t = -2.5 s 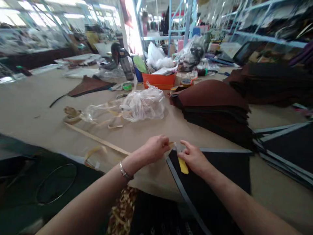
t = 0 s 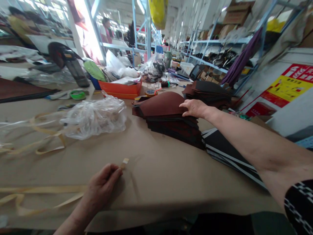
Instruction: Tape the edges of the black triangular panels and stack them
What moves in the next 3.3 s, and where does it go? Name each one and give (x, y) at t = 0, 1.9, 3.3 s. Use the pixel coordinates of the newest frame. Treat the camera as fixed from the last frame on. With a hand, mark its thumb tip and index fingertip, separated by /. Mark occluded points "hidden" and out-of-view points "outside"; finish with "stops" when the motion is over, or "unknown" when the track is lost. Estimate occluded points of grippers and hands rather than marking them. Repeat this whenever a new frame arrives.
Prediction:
black triangular panel: (164, 104) hidden (175, 160)
long strip of tape with tan backing: (124, 163) (134, 174) (168, 185)
left hand: (122, 171)/(119, 175) (127, 175)/(126, 181) (166, 186)/(165, 195)

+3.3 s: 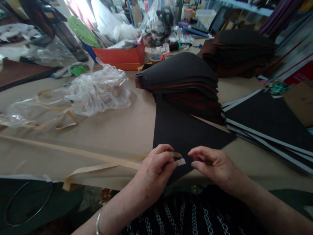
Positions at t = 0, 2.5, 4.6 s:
yellow-handled knife blade: hidden (231, 127) (226, 136)
long strip of tape with tan backing: (177, 161) (185, 165) (161, 188)
right hand: (193, 162)/(190, 159) (227, 137)/(226, 140) (221, 142)/(221, 143)

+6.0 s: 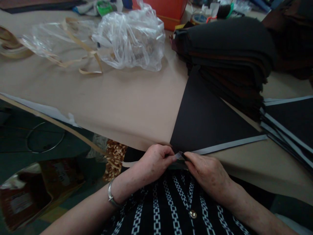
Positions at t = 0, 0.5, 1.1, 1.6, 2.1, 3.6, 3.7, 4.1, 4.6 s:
black triangular panel: (208, 119) (208, 119) (203, 122) (199, 142) (198, 137) (200, 132) stops
yellow-handled knife blade: (185, 157) (192, 168) hidden hidden hidden (260, 116) (260, 116) (257, 116) (256, 118)
long strip of tape with tan backing: (176, 157) (169, 159) (183, 150) (179, 114) (183, 118) (198, 112) (199, 112) (197, 113) (195, 113)
left hand: (177, 158)/(174, 165) (172, 160)/(168, 168) (180, 151)/(183, 156) (182, 115)/(179, 122) (188, 119)/(183, 124) (173, 106)/(167, 110) (173, 105)/(167, 109) (173, 105)/(164, 109) (171, 102)/(162, 106)
right hand: (189, 162)/(183, 160) (200, 172)/(194, 173) (244, 131)/(243, 133) (212, 185)/(208, 186) (217, 190)/(211, 185) (249, 121)/(251, 123) (249, 120)/(250, 123) (247, 120)/(247, 123) (247, 119)/(245, 122)

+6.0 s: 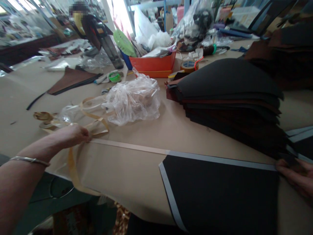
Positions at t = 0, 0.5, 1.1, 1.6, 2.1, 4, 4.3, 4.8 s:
black triangular panel: (223, 196) (223, 196) (223, 196) (223, 196) (223, 196) hidden outside outside
black triangular panel: (227, 80) (227, 80) (227, 80) (227, 80) (227, 80) (227, 80) (219, 77) (235, 71)
yellow-handled knife blade: hidden (212, 169) (186, 153) (174, 167) (172, 170) hidden (247, 88) hidden
long strip of tape with tan backing: (142, 148) (129, 144) (141, 150) (164, 150) (168, 153) (156, 150) stops
left hand: (90, 138)/(85, 143) (95, 132)/(92, 132) (128, 141)/(129, 137) (161, 152)/(160, 144) (170, 158)/(168, 151) (154, 155)/(153, 155) (154, 155)/(152, 156) (154, 155)/(152, 158)

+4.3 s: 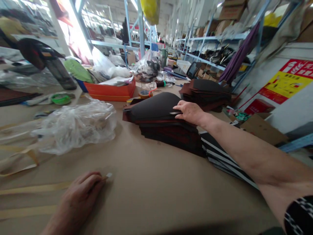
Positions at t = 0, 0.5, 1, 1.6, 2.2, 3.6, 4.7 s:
black triangular panel: (157, 106) (162, 104) (176, 154) (170, 165) (169, 162) stops
yellow-handled knife blade: (176, 113) hidden hidden (193, 204) (199, 204) (229, 184) (216, 178)
long strip of tape with tan backing: (109, 176) (109, 176) (125, 200) (132, 196) (180, 218) (180, 196) (145, 202)
left hand: (104, 182)/(103, 184) (104, 182)/(102, 186) (118, 205)/(112, 215) (129, 204)/(121, 215) (175, 228)/outside (152, 199)/(139, 211) unknown
right hand: (176, 116)/(174, 110) (181, 103)/(179, 104) (199, 185)/(190, 185) (198, 194)/(186, 193) (184, 220)/(185, 218) (228, 189)/(229, 191) (204, 184)/(209, 184)

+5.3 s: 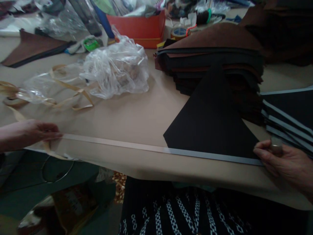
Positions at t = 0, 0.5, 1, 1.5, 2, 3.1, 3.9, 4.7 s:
black triangular panel: (213, 121) (213, 121) (213, 121) (213, 121) (213, 121) (212, 126) (198, 165) (213, 162)
yellow-handled knife blade: (276, 150) (186, 149) (184, 150) (186, 160) (178, 170) (270, 123) hidden (241, 169)
long strip of tape with tan backing: (154, 149) (117, 144) (134, 150) (166, 150) (166, 149) (177, 155) (169, 140) (213, 175)
right hand: (252, 150)/(255, 151) (182, 145)/(178, 155) (177, 142)/(172, 147) (182, 153)/(181, 157) (176, 160)/(168, 149) (258, 128)/(254, 126) (207, 211)/(207, 211) (225, 182)/(224, 180)

